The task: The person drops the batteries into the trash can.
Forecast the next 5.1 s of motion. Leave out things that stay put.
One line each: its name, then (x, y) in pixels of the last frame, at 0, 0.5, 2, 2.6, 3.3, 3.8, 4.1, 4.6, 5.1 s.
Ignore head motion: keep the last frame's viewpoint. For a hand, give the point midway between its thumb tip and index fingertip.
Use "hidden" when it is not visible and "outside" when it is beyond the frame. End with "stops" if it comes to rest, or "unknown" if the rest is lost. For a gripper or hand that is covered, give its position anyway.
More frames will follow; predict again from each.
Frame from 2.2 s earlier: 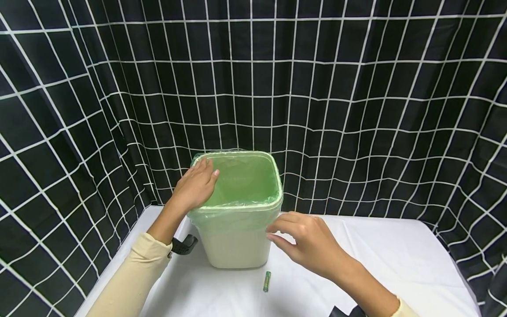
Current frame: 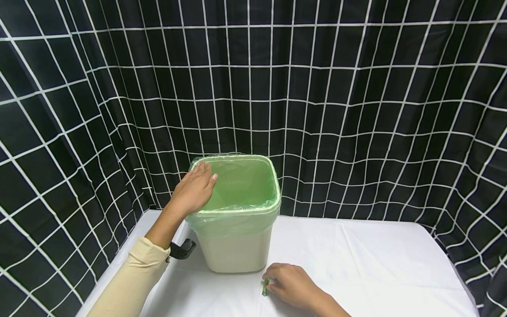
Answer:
green and gold battery: (265, 286) (268, 294) (266, 288) (264, 280) (261, 259) (257, 242) (255, 219) (252, 196) hidden
right hand: (275, 272) (278, 281) (281, 277) (279, 269) (276, 251) (271, 236) (270, 216) (267, 195) unknown

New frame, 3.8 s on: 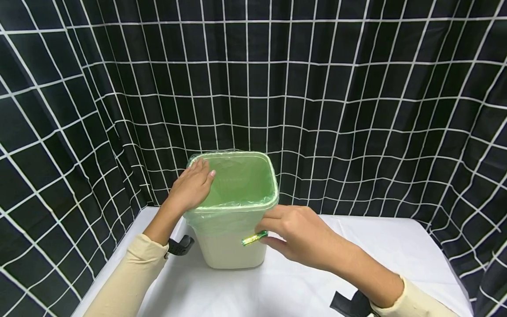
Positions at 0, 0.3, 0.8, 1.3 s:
green and gold battery: (255, 238) (252, 216) (250, 193) hidden
right hand: (269, 233) (268, 212) (265, 192) unknown

